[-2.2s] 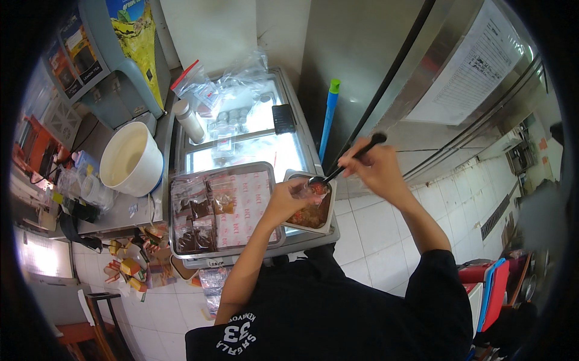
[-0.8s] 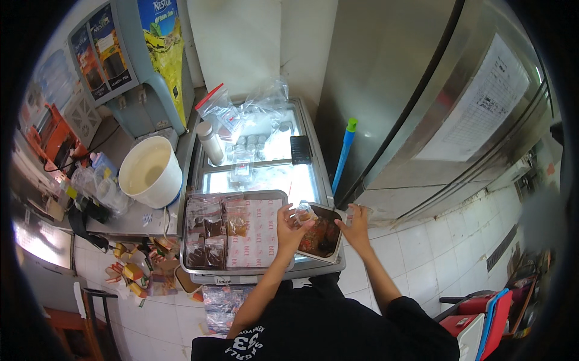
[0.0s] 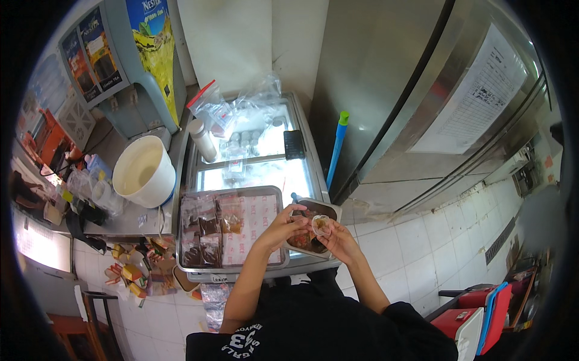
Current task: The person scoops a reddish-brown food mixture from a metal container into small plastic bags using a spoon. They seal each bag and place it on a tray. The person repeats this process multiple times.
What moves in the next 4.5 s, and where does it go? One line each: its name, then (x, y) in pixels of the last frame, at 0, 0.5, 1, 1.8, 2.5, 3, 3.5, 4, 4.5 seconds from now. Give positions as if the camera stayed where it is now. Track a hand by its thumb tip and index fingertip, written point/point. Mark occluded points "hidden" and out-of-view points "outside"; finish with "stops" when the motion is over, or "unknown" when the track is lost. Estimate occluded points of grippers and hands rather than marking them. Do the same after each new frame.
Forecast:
small clear zip bag: (318, 226) (311, 223) (306, 223) (305, 230) (301, 234) (246, 236) (235, 229) (237, 232) (232, 225)
left hand: (306, 220)/(305, 209) (304, 225)/(297, 208) (299, 217)/(297, 205) (301, 224)/(305, 224) (296, 227)/(297, 231) (233, 234)/(240, 234) (192, 266)/(196, 258) (255, 246)/(240, 230) (257, 232)/(243, 214)
right hand: (332, 224)/(326, 224) (317, 224)/(319, 223) (318, 218)/(319, 215) (318, 225)/(316, 223) (305, 227)/(308, 223) (252, 234)/(257, 230) (235, 228)/(235, 229) (281, 185)/(287, 171) (281, 169)/(277, 168)

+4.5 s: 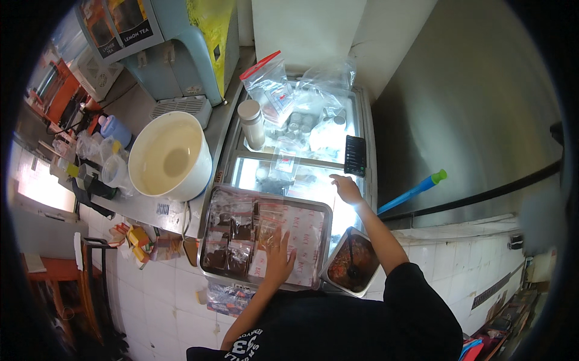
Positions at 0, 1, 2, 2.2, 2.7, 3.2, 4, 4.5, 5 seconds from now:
small clear zip bag: hidden (314, 286) (339, 292) (351, 290) (365, 286) (361, 278) (357, 268) (351, 268) (342, 268)
left hand: (296, 252)/(286, 230) (318, 294)/(313, 289) (338, 301)/(335, 296) (348, 292)/(344, 288) (358, 279)/(360, 278) (350, 271)/(356, 255) (343, 272)/(343, 273) (342, 272)/(337, 275) (333, 268)/(328, 270)
right hand: (336, 182)/(331, 178) (315, 290)/(317, 281) (352, 290)/(356, 289) (362, 290)/(366, 289) (370, 282)/(366, 280) (367, 295)/(367, 281) (360, 271)/(371, 264) (352, 271)/(359, 266) (342, 274)/(350, 269)

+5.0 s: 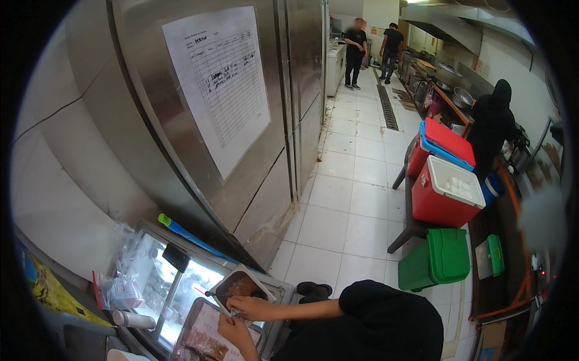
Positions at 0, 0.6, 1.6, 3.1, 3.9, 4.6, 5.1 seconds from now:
black long-handled spoon: (235, 294) (228, 298) (260, 299) (260, 268) (211, 256) (226, 277) (215, 259)
small clear zip bag: (233, 312) (244, 322) (251, 346) (228, 320) (224, 295) (214, 294) (212, 293)
left hand: (232, 319)/(231, 323) (255, 322)/(231, 312) (240, 352)/(241, 342) (236, 320)/(222, 313) (232, 297)/(225, 289) (221, 293)/(208, 282) (219, 294)/(198, 284)
right hand: (238, 314)/(232, 308) (242, 305)/(232, 295) (259, 297)/(258, 296) (263, 256)/(262, 257) (206, 255)/(207, 255) (230, 281)/(221, 283) (218, 258)/(215, 254)

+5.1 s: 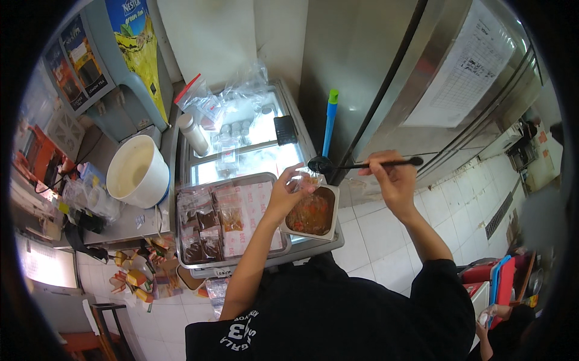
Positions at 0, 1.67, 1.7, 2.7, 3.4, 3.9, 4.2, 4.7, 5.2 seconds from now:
black long-handled spoon: (362, 165) (304, 203) stops
small clear zip bag: (306, 183) (305, 199) (304, 201) (272, 213) (268, 227) (255, 245) (232, 245) (231, 233) (229, 221)
left hand: (313, 190)/(302, 165) (296, 197)/(289, 183) (295, 199)/(288, 183) (261, 201)/(270, 203) (263, 213)/(266, 220) (243, 237)/(248, 243) (236, 247)/(239, 241) (237, 240)/(236, 234) (235, 249)/(220, 241)
right hand: (371, 168)/(371, 163) (314, 196)/(313, 195) (312, 198)/(311, 196) (280, 195)/(281, 197) (269, 213)/(270, 210) (254, 235)/(258, 232) (234, 232)/(239, 229) (228, 220)/(226, 221) (232, 209)/(231, 208)

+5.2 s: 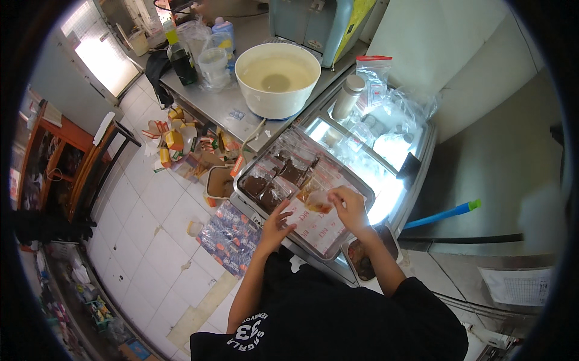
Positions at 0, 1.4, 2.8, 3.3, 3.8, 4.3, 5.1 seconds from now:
small clear zip bag: (318, 202) (310, 194) stops
small clear zip bag: hidden hidden (350, 302) (364, 296) (369, 273) (370, 285) (374, 279)
left hand: (294, 221)/(288, 202) (320, 214)/(319, 193) (356, 302)/(352, 298) (358, 299)/(355, 299) (361, 279)/(360, 274) (364, 281)/(364, 287) (362, 288)/(359, 265)
right hand: (331, 196)/(330, 193) (367, 194)/(382, 187) (349, 301)/(352, 295) (372, 295)/(374, 295) (377, 282)/(382, 279) (379, 277)/(376, 279) (382, 277)/(389, 259)

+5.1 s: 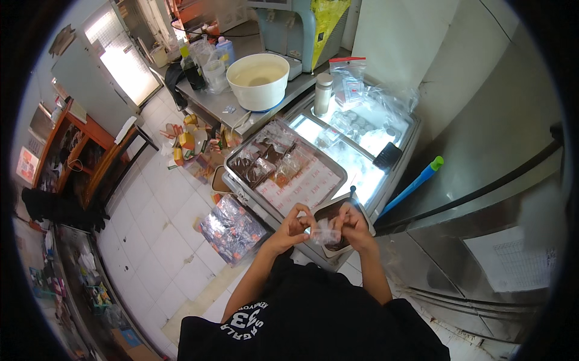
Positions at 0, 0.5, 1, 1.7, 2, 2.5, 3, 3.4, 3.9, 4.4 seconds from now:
black long-handled spoon: (349, 200) (349, 200) (349, 200) (349, 200) (349, 200) (347, 216) (344, 226) (338, 239) (344, 236) (357, 241)
small clear zip bag: (326, 233) (327, 185) (351, 195) (351, 204) (355, 205) (314, 219) (258, 235) (258, 238) (272, 233) (273, 202)
left hand: (311, 238)/(308, 215) (321, 192)/(320, 190) (345, 192)/(337, 200) (342, 196)/(341, 194) (352, 208)/(348, 199) (319, 227)/(315, 203) (257, 235)/(252, 222) (247, 236)/(252, 224) (264, 229)/(269, 221) (273, 202)/(274, 196)
right hand: (335, 233)/(342, 215) (329, 188)/(342, 185) (356, 193)/(361, 192) (363, 205)/(366, 202) (352, 209)/(360, 205) (348, 205)/(352, 206) (337, 226)/(338, 226) (340, 239)/(341, 237) (341, 240)/(345, 238) (363, 239)/(363, 241)

